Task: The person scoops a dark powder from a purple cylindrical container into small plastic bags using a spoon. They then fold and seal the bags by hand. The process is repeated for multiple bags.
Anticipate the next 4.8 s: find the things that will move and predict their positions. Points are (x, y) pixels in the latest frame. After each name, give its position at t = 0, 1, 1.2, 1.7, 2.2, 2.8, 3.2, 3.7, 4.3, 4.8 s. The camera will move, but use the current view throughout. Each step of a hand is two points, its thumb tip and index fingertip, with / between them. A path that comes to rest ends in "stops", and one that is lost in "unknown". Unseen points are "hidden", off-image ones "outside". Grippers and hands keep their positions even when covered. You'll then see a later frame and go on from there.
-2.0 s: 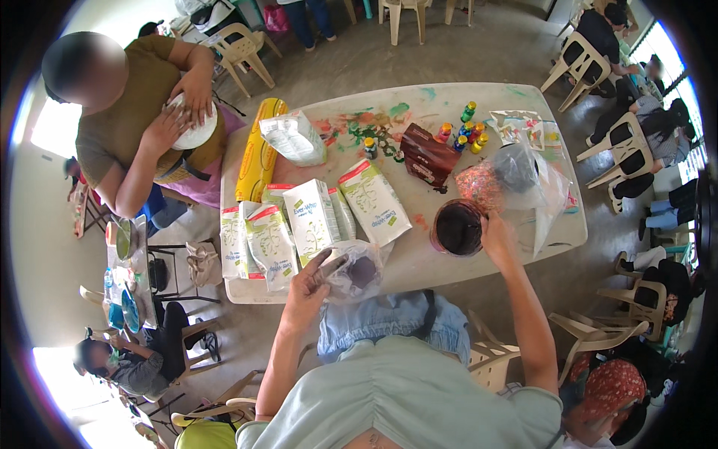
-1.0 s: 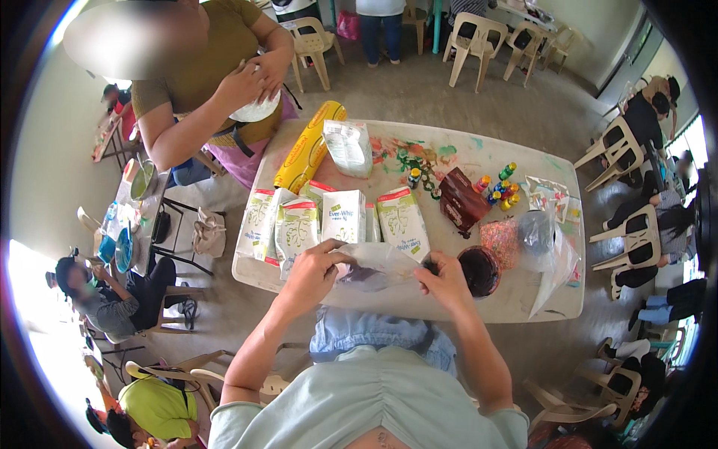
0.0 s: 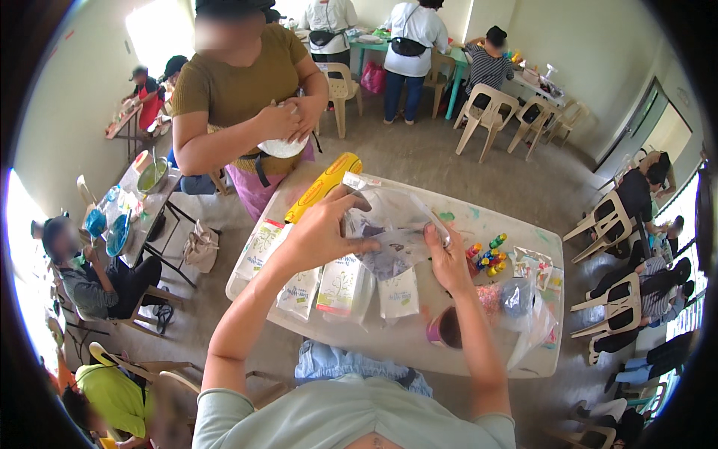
clear plastic piping bag with dark filling: (390, 232) (414, 189) (393, 202) (399, 193) (362, 222) (357, 244) (361, 228) (370, 227) (367, 223) (367, 218)
left hand: (369, 236)/(366, 210) (397, 179)/(404, 179) (360, 178)/(365, 179) (407, 178)/(400, 124) (397, 194)/(384, 171) (386, 210)/(383, 197) (371, 202)/(379, 190) (375, 200)/(385, 187) (375, 189)/(384, 174) (379, 182)/(386, 168)
right hand: (426, 227)/(419, 218) (427, 188)/(422, 176) (428, 165)/(419, 159) (404, 161)/(400, 153) (423, 184)/(435, 157) (394, 235)/(397, 185) (369, 236)/(368, 228) (370, 242)/(371, 229) (363, 237)/(368, 224) (383, 229)/(380, 220)

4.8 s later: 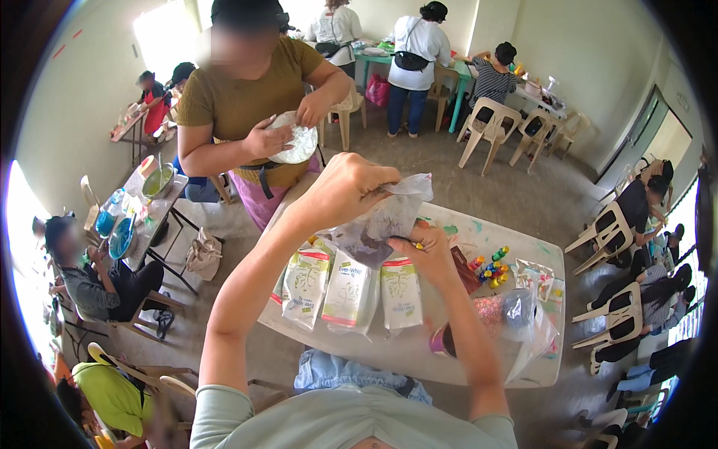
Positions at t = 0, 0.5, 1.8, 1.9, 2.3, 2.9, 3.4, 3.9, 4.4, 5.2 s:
clear plastic piping bag with dark filling: (376, 230) (373, 234) (385, 236) (375, 237) (399, 231) (410, 238) (401, 239) (391, 230) (396, 229) (391, 245)
left hand: (387, 196)/(395, 182) (387, 198)/(396, 184) (389, 204)/(385, 189) (396, 203)/(393, 188) (368, 211)/(364, 191) (384, 222)/(387, 209) (372, 208)/(361, 192) (404, 224)/(400, 210) (400, 249)/(395, 212) (380, 238)/(382, 235)
right hand: (390, 241)/(387, 232) (373, 239)/(378, 223) (406, 186)/(421, 153) (396, 199)/(404, 168) (404, 186)/(405, 184) (414, 189)/(415, 191) (409, 213)/(406, 205) (394, 200)/(394, 195) (400, 197)/(403, 193) (386, 231)/(397, 198)

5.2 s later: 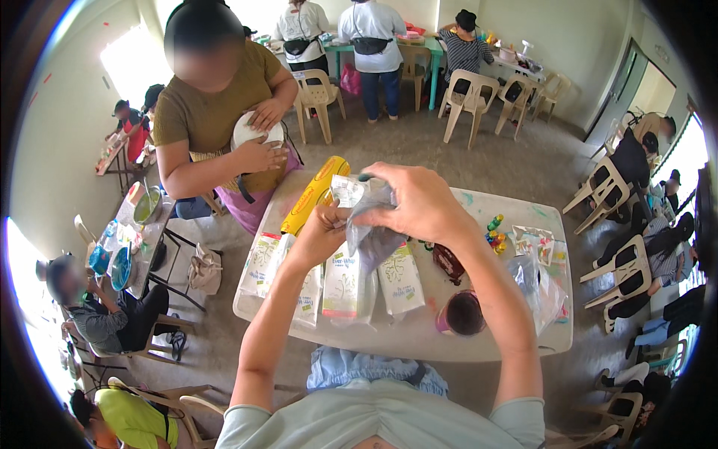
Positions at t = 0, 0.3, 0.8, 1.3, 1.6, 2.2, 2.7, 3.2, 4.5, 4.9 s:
clear plastic piping bag with dark filling: (372, 230) (359, 229) (365, 226) (369, 226) (366, 238) (357, 240) (359, 238) (354, 225) (357, 238) (358, 228)
left hand: (362, 225)/(364, 222) (362, 217)/(366, 216) (367, 217)/(362, 224) (358, 208)/(356, 210) (351, 225)/(347, 227) (364, 222)/(361, 205) (348, 227)/(345, 220) (344, 243)/(332, 239) (377, 244)/(374, 235) (371, 234)/(372, 241)
right hand: (364, 216)/(370, 181) (356, 230)/(354, 189) (357, 188)/(367, 180) (357, 187)/(365, 178) (354, 193)/(361, 186) (349, 194)/(354, 186) (345, 201)/(347, 191) (343, 196)/(348, 185) (349, 208)/(342, 187) (371, 176)/(373, 145)

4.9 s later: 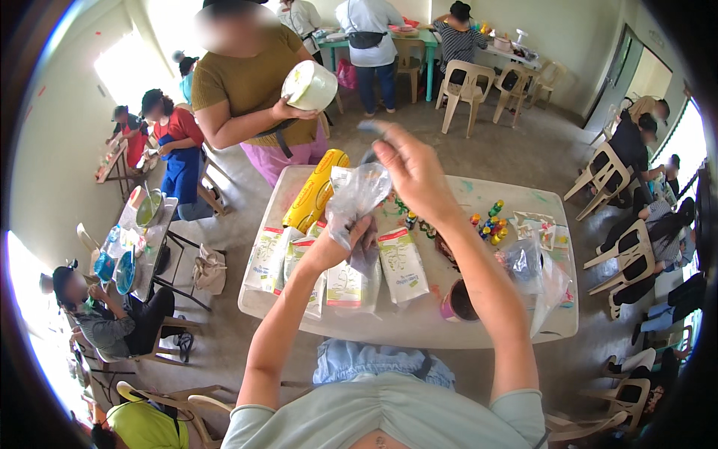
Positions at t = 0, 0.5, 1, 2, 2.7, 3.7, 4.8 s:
clear plastic piping bag with dark filling: (359, 216) (372, 247) (378, 238) (386, 240) (392, 225) (465, 202) (387, 232)
left hand: (372, 220)/(373, 228) (377, 228)/(382, 207) (379, 228)/(383, 228) (386, 220)/(384, 237) (382, 236)/(376, 226) (442, 202)/(433, 193) (388, 251)/(393, 232)
right hand: (368, 161)/(369, 132) (338, 204)/(353, 192) (350, 172)/(374, 178) (369, 158)/(376, 150) (424, 219)/(418, 199) (403, 210)/(398, 205) (395, 239)/(401, 210)

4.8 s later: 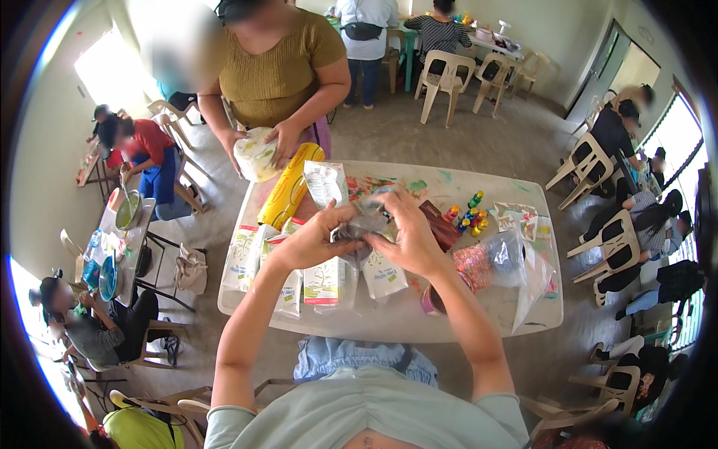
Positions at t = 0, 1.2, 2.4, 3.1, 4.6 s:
clear plastic piping bag with dark filling: (359, 229) (385, 253) (375, 239) (372, 261) (379, 294)
left hand: (361, 249)/(365, 228) (379, 263)/(383, 245) (363, 235)/(374, 222) (372, 268)/(371, 244) (367, 287)/(375, 279)
right hand: (368, 235)/(373, 206) (392, 263)/(394, 236) (388, 214)/(393, 215) (380, 253)/(378, 262) (357, 307)/(355, 311)

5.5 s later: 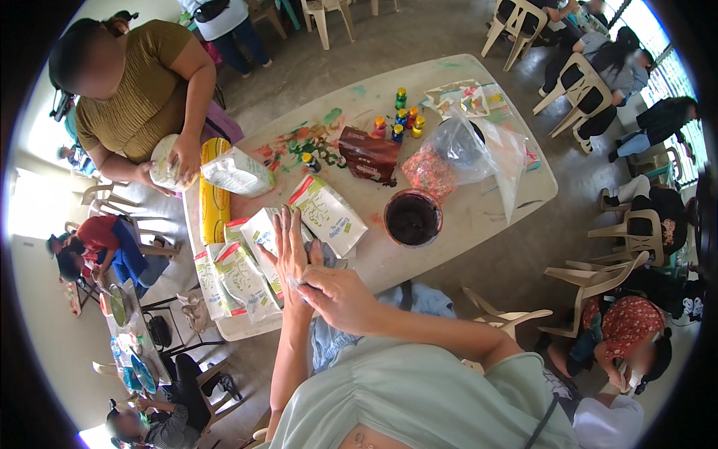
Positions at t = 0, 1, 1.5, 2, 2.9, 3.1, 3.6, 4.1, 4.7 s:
clear plastic piping bag with dark filling: (322, 258) (334, 244) (314, 239) (307, 237) (325, 247) (321, 242) (258, 261) (254, 276) (248, 279)
left hand: (312, 240)/(296, 212) (314, 221)/(307, 195) (270, 207)/(288, 193) (287, 223)/(279, 196) (299, 226)/(297, 207) (283, 220)/(294, 209) (204, 249)/(231, 241) (199, 264)/(226, 255) (197, 274)/(222, 262)
right hand: (302, 291)/(307, 287) (274, 295)/(285, 292) (249, 287)/(242, 234) (242, 268)/(256, 271) (258, 302)/(272, 300) (254, 300)/(260, 294) (369, 227)/(361, 221) (330, 257)/(327, 244) (318, 256)/(317, 243)

